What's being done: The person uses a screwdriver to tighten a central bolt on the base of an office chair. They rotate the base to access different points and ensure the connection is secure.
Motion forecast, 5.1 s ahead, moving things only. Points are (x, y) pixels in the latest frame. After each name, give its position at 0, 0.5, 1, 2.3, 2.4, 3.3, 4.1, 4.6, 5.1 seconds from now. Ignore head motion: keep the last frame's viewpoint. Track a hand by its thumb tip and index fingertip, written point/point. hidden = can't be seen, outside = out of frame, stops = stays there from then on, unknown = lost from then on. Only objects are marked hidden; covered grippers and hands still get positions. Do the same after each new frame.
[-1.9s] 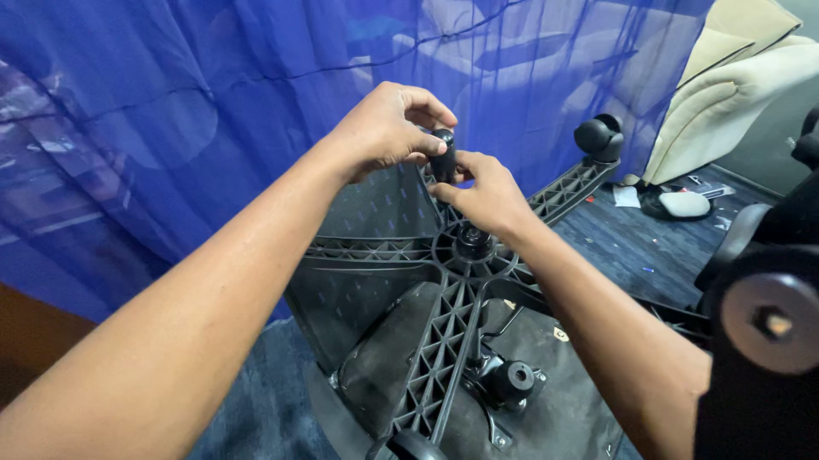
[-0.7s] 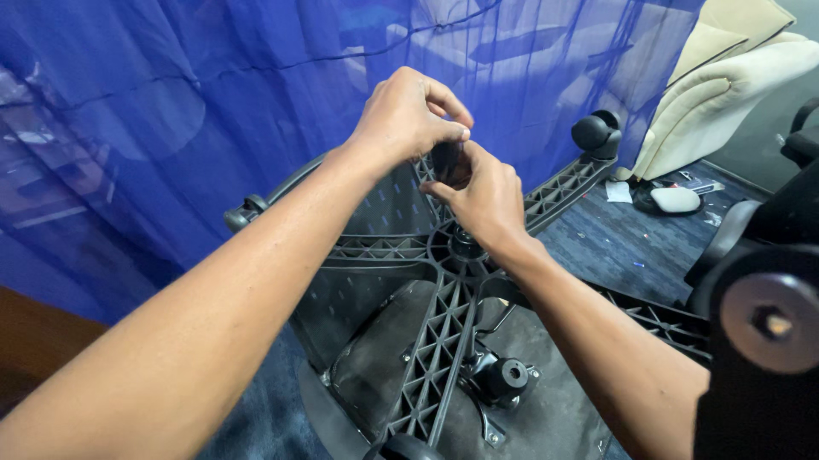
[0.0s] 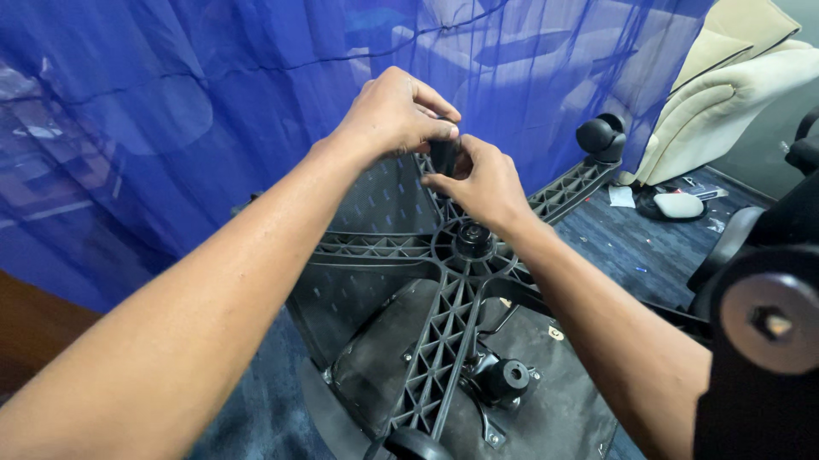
black screwdriver: (443, 157) (445, 155) (449, 151) (446, 155) (446, 155) (448, 154) (463, 141) (510, 159) (400, 241)
left hand: (449, 133)/(452, 118) (466, 133)/(452, 114) (451, 141)/(468, 114) (457, 129)/(455, 119) (449, 136)/(441, 125) (435, 142)/(464, 126) (440, 100)/(441, 81) (471, 195)/(476, 167) (376, 252)/(387, 226)
right hand: (429, 184)/(454, 165) (423, 175)/(456, 153) (436, 163)/(436, 153) (430, 174)/(437, 154) (430, 177)/(434, 152) (431, 169)/(434, 150) (450, 142)/(456, 124) (517, 156)/(526, 130) (425, 251)/(422, 234)

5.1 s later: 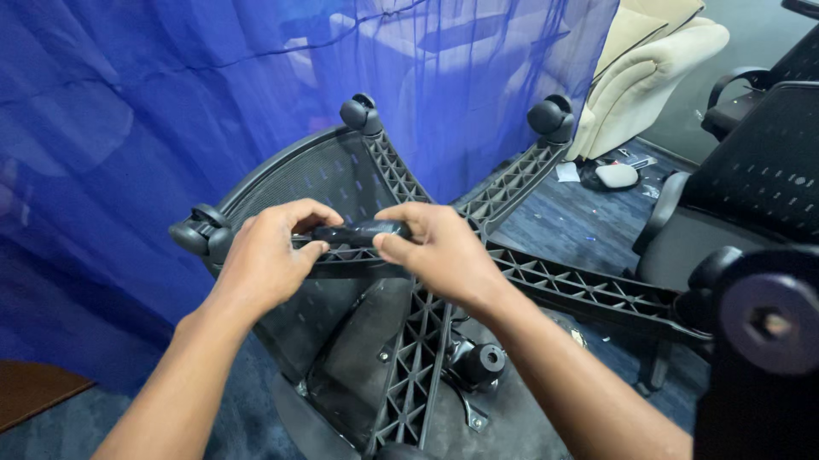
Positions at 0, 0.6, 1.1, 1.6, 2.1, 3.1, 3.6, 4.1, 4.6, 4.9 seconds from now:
black screwdriver: (351, 234) (327, 244) (322, 242) (321, 228) (308, 218) (302, 217) (307, 213) (308, 215) (301, 217) (313, 205)
left hand: (326, 248)/(335, 220) (315, 261)/(314, 232) (315, 271)/(317, 232) (317, 251)/(322, 226) (306, 238)/(302, 214) (312, 238)/(298, 210) (310, 236)/(301, 205) (324, 238)/(305, 201) (318, 244)/(317, 211) (311, 229)/(302, 205)
right hand: (376, 241)/(373, 225) (347, 244)/(352, 232) (339, 243)/(354, 265) (329, 246)/(337, 214) (305, 209)/(337, 194) (309, 192)/(342, 239) (310, 193)/(343, 232) (316, 186)/(341, 204) (312, 203)/(335, 210) (302, 206)/(332, 188)

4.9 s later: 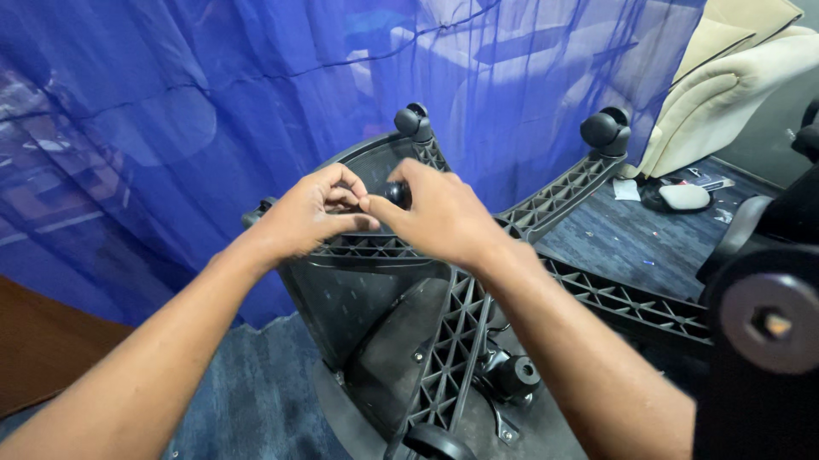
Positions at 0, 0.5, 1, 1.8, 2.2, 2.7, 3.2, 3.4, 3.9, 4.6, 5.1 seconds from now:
right hand: (369, 201)/(397, 187) (383, 189)/(409, 228) (374, 191)/(401, 217) (382, 190)/(404, 204) (366, 212)/(385, 182) (375, 204)/(402, 206) (373, 179)/(402, 223) (378, 202)/(402, 192) (373, 185)/(401, 207) (365, 194)/(377, 162) (366, 191)/(390, 195)

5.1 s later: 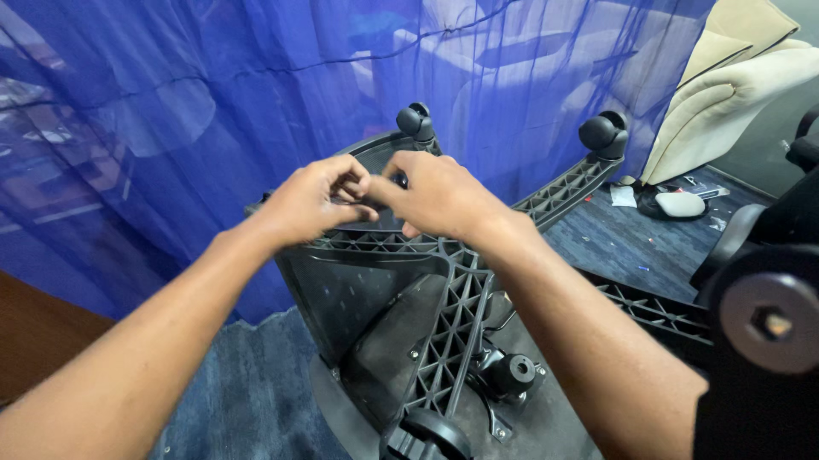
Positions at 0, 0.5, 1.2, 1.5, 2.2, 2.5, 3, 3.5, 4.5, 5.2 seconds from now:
left hand: (368, 211)/(363, 192) (372, 214)/(375, 186) (375, 198)/(374, 187) (378, 219)/(376, 185) (381, 214)/(377, 183) (372, 199)/(380, 186) (376, 205)/(374, 183) (379, 218)/(371, 179) (369, 211)/(382, 198) (374, 230)/(384, 209)
right hand: (374, 187)/(396, 192) (376, 169)/(404, 210) (372, 192)/(394, 179) (381, 171)/(400, 191) (379, 168)/(405, 212) (377, 186)/(389, 157) (384, 167)/(408, 204) (375, 169)/(407, 202) (383, 199)/(396, 190) (386, 207)/(402, 208)

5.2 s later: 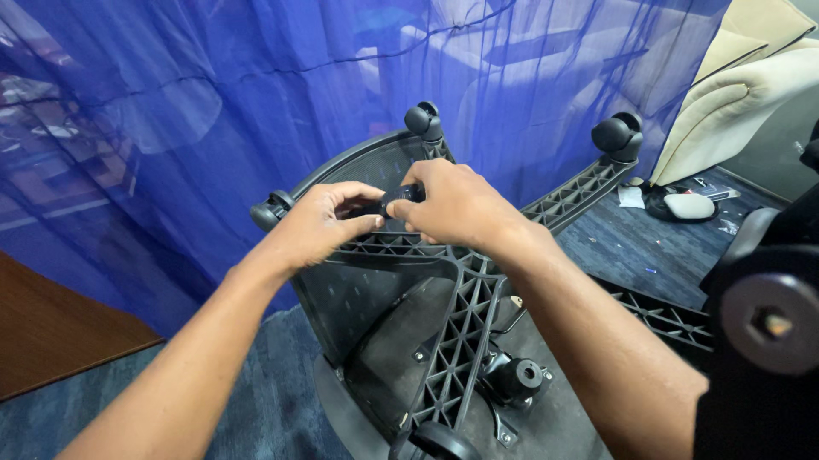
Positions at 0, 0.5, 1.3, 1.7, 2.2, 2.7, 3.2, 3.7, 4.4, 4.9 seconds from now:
left hand: (380, 229)/(390, 208) (379, 218)/(384, 204) (389, 219)/(394, 194) (389, 221)/(390, 205) (389, 224)/(390, 204) (386, 219)/(388, 193) (390, 226)/(389, 188) (386, 221)/(392, 202) (390, 232)/(395, 199) (390, 224)/(385, 187)
right hand: (393, 206)/(408, 207) (387, 206)/(415, 193) (399, 192)/(416, 198) (398, 203)/(416, 188) (392, 184)/(416, 215) (394, 172)/(418, 213) (399, 184)/(427, 206) (405, 201)/(411, 188) (399, 192)/(422, 209) (400, 195)/(419, 201)

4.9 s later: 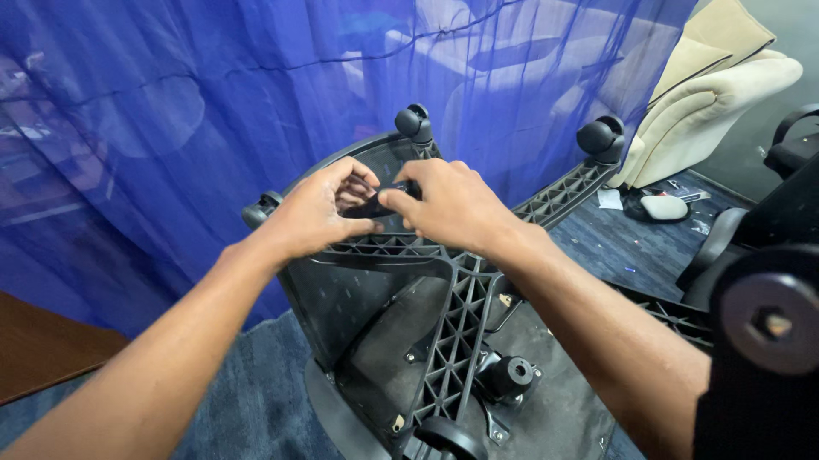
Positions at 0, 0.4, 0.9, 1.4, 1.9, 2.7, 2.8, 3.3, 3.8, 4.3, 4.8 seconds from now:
black screwdriver: (376, 204) (387, 197) (380, 199) (375, 202) (380, 200) (370, 218) (372, 219) (368, 194) (371, 181) (372, 203) (371, 181)
left hand: (377, 226)/(371, 190) (372, 214)/(379, 202) (377, 216)/(380, 195) (386, 232)/(372, 184) (369, 221)/(369, 197) (369, 240)/(371, 208) (366, 235)/(369, 204) (368, 223)/(361, 185) (361, 205)/(366, 183) (365, 221)/(359, 198) (361, 209)/(348, 195)
right hand: (386, 197)/(405, 203) (376, 209)/(394, 177) (383, 171)/(410, 220) (386, 170)/(409, 208) (390, 201)/(402, 186) (377, 197)/(406, 233) (377, 193)/(404, 243) (375, 172)/(400, 199) (371, 181)/(384, 175) (378, 188)/(375, 173) (370, 195)/(375, 164)

